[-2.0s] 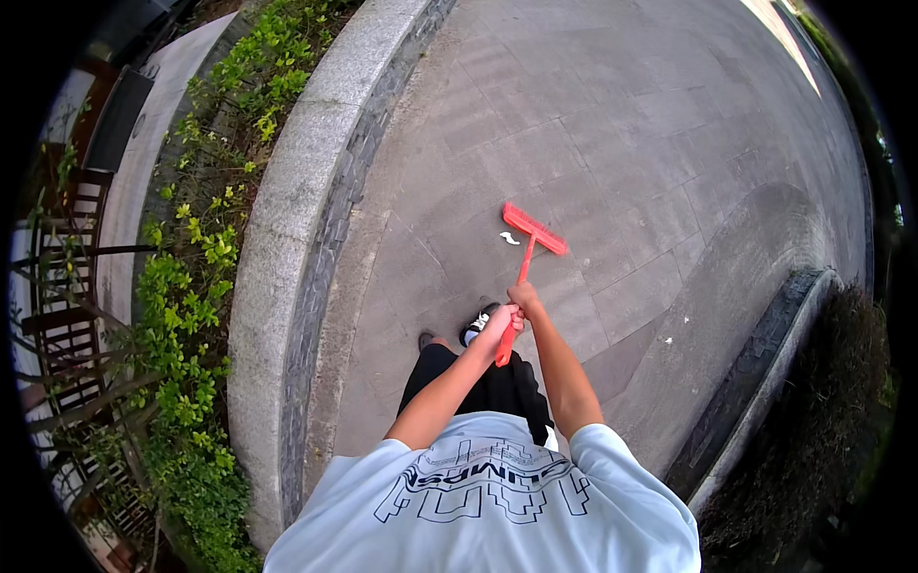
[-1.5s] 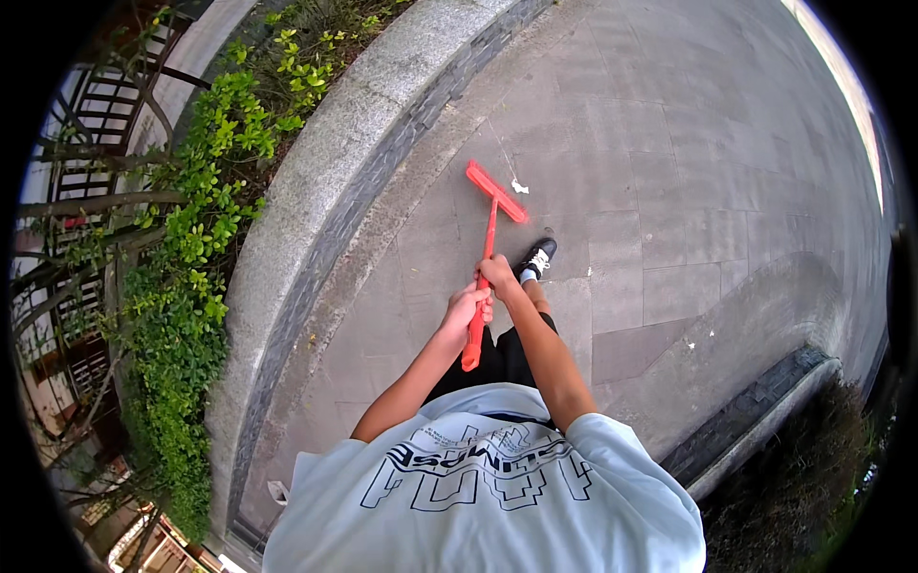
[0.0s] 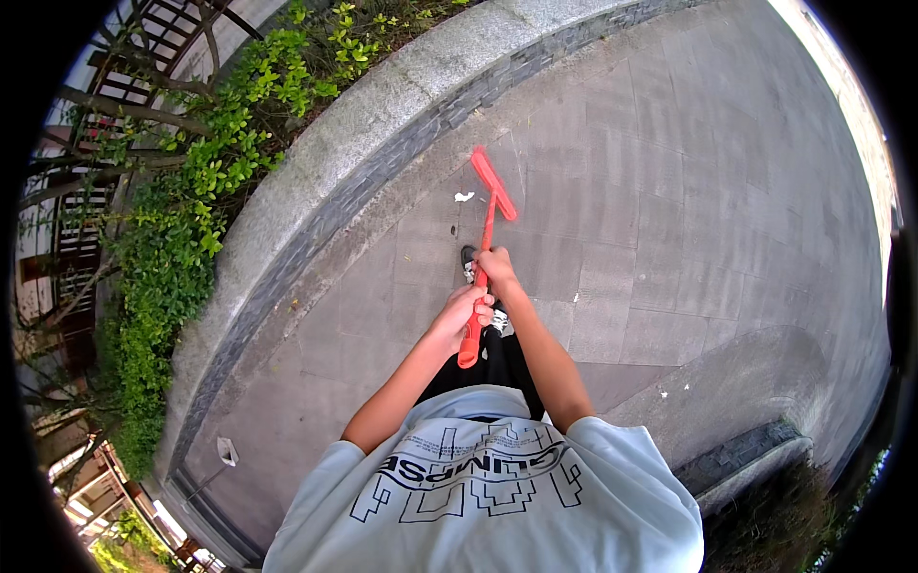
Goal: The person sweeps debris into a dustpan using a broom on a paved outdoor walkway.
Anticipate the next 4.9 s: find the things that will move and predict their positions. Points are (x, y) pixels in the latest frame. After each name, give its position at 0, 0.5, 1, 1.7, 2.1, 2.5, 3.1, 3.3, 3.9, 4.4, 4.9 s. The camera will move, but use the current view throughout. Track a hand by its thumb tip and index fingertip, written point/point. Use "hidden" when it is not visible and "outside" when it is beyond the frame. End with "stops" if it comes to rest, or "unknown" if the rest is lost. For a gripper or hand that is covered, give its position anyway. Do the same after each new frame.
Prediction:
red broom: (488, 232) (550, 108) (524, 110) (504, 133) (384, 226) (424, 200) (404, 259) (389, 271) (319, 275) (396, 177) (320, 248)
white paper scrap: (463, 196) (463, 196) (463, 196) (463, 196) (410, 217) (322, 260) stops
left hand: (484, 288)/(485, 289) (524, 163)/(530, 177) (500, 145)/(508, 160) (503, 173)/(500, 183) (401, 266)/(401, 271) (441, 224)/(446, 232) (375, 291)/(379, 292) (360, 312)/(362, 313) (315, 327)/(320, 323) (381, 205)/(383, 209) (310, 282)/(315, 278)
right hand: (478, 256)/(475, 260) (547, 132)/(548, 134) (523, 154)/(523, 161) (462, 191)/(459, 193) (359, 292)/(367, 300) (401, 255)/(392, 259) (412, 264)/(424, 263) (394, 292)/(397, 300) (339, 298)/(343, 295) (409, 201)/(411, 208) (341, 284)/(345, 288)

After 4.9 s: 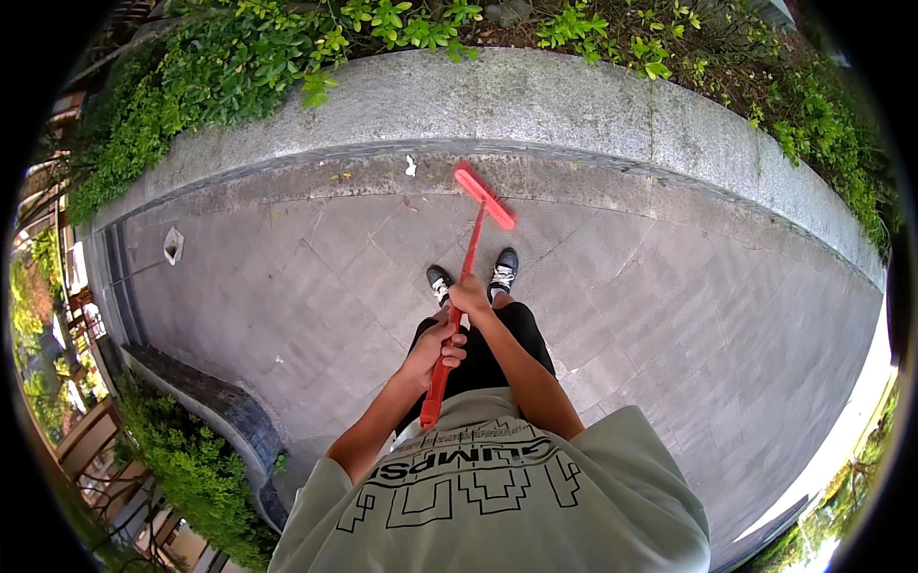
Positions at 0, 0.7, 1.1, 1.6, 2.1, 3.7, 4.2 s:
red broom: (470, 254) (501, 242) (529, 251) (399, 243) (403, 272) (248, 240) (309, 252)
left hand: (457, 323)/(462, 319) (486, 311)/(491, 310) (510, 304)/(517, 306) (381, 294)/(386, 291) (394, 330)/(394, 329) (242, 267)/(241, 268) (297, 293)/(295, 293)
right hand: (455, 290)/(453, 293) (490, 272)/(495, 275) (519, 272)/(516, 276) (407, 262)/(411, 263) (419, 289)/(419, 294) (265, 253)/(268, 256) (322, 263)/(323, 268)

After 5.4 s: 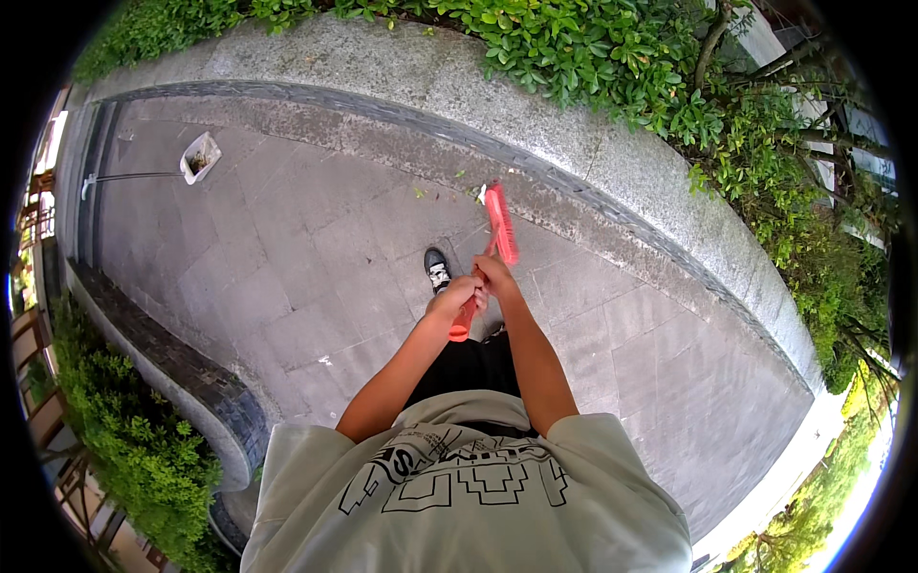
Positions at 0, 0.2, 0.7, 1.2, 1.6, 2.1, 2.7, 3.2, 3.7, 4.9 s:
red broom: (491, 251) (462, 240) (561, 270) (483, 210) (363, 188) (433, 239) (318, 237) (349, 206) (264, 188) (176, 202)
white paper scrap: (482, 193) (418, 182) (413, 188) (413, 188) (384, 173) (350, 170) (374, 188) (405, 190) stops
left hand: (484, 283)/(485, 283) (476, 291)/(478, 287) (546, 297)/(545, 305) (459, 236)/(463, 236) (361, 228)/(362, 226) (414, 264)/(416, 260) (295, 281)/(296, 283) (286, 239)/(289, 238) (212, 249)/(216, 253) (113, 246)/(117, 239)
right hand: (476, 260)/(475, 265) (456, 264)/(458, 269) (537, 275)/(535, 278) (466, 222)/(464, 230) (374, 216)/(374, 222) (433, 250)/(431, 256) (333, 242)/(331, 247) (362, 214)/(364, 217) (287, 212)/(288, 213) (179, 216)/(179, 215)

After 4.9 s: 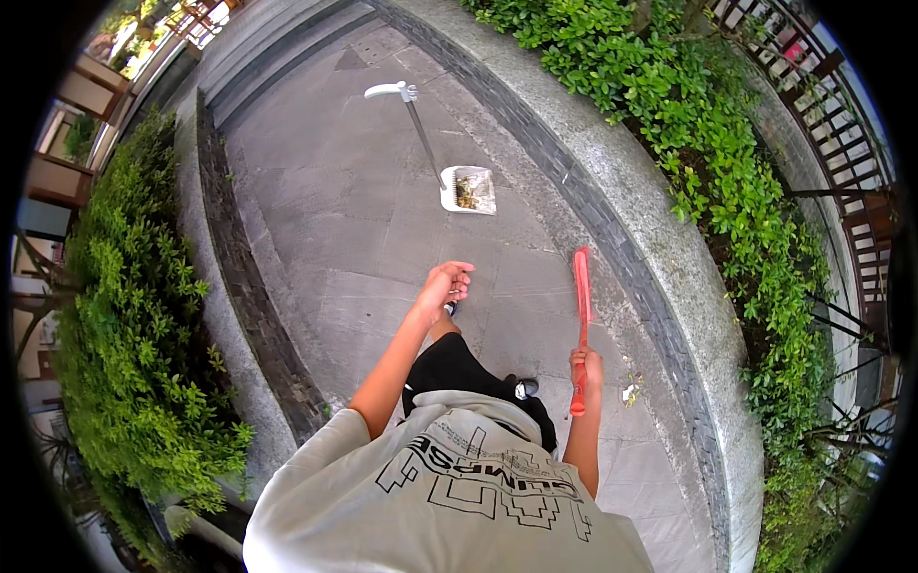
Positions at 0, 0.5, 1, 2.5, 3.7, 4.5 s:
red broom: (584, 327) (484, 198) (495, 173) (649, 380) (644, 458) (655, 486)
white long-handled dustpan: (465, 189) (465, 189) (466, 194) (589, 356) (588, 368) (604, 394)
left hand: (458, 270)/(471, 270) (402, 104)/(393, 84) (426, 146)/(421, 141) (644, 389)/(652, 381) (654, 435)/(661, 425) (669, 455)/(674, 443)
right hand: (581, 347)/(580, 346) (485, 222)/(483, 223) (491, 200)/(489, 202) (629, 400)/(626, 397) (627, 484)/(624, 484) (641, 496)/(635, 492)

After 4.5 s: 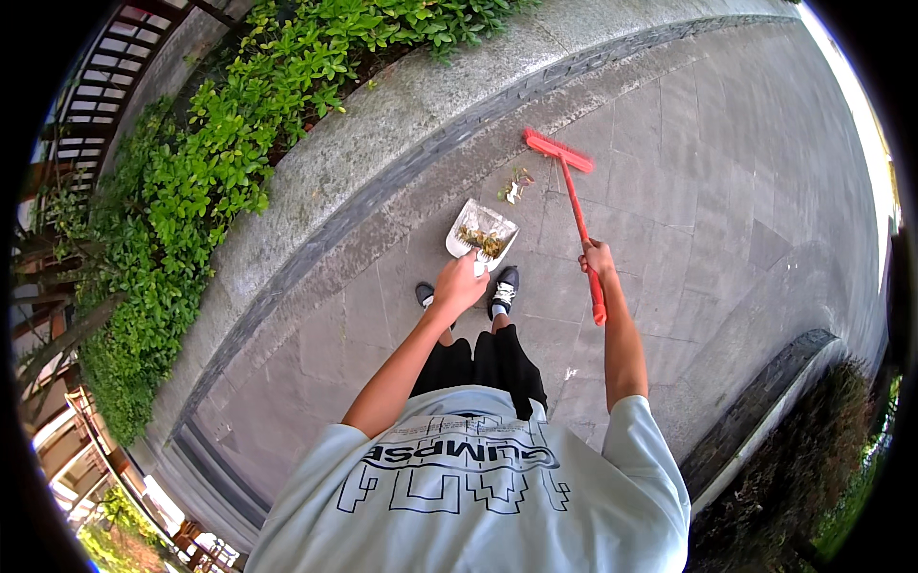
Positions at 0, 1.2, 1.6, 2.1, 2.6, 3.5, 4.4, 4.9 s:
red broom: (577, 212) (532, 251) (527, 276) (499, 233) (548, 261) (525, 282) (489, 321) (475, 362)
white long-handled dustpan: (480, 238) (464, 249) (455, 249) (431, 257) (440, 257) (456, 262) (460, 278) (457, 297)
left hand: (483, 271)/(475, 251) (459, 294)/(452, 274) (445, 303)/(436, 285) (420, 301)/(412, 283) (429, 310)/(427, 291) (425, 292)/(425, 276) (426, 281)/(425, 274) (435, 279)/(431, 281)
right hand: (584, 239)/(582, 240) (538, 291)/(539, 298) (558, 330)/(556, 324) (527, 278)/(529, 276) (568, 318)/(568, 312) (532, 332)/(532, 329) (491, 360)/(490, 356) (451, 384)/(450, 388)

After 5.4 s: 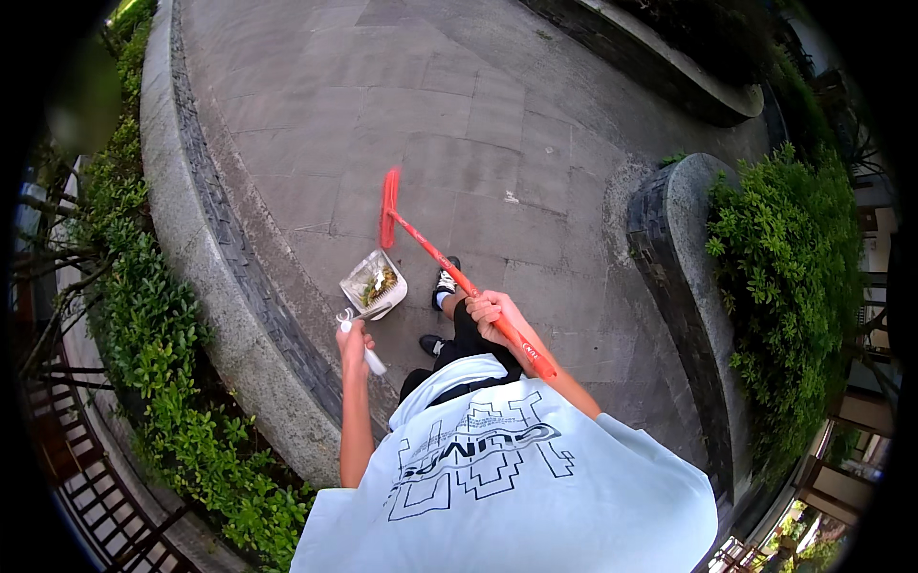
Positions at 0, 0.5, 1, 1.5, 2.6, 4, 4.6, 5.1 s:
red broom: (443, 264) (436, 131) (357, 63) (273, 36) (247, 45) (249, 17) (239, 0) outside
white long-handled dustpan: (373, 286) (376, 156) (275, 77) (210, 63) (208, 50) (221, 15) (212, 17) (199, 4)
left hand: (362, 321)/(358, 324) (313, 208)/(312, 212) (263, 111)/(262, 115) (212, 79)/(211, 81) (210, 53)/(211, 57) (218, 18)/(219, 21) (211, 20)/(212, 22) (198, 8)/(200, 10)
right hand: (479, 298)/(482, 300) (454, 160)/(451, 158) (379, 85)/(376, 84) (285, 52)/(286, 52) (265, 38)/(268, 40) (256, 18)/(260, 18) outside outside

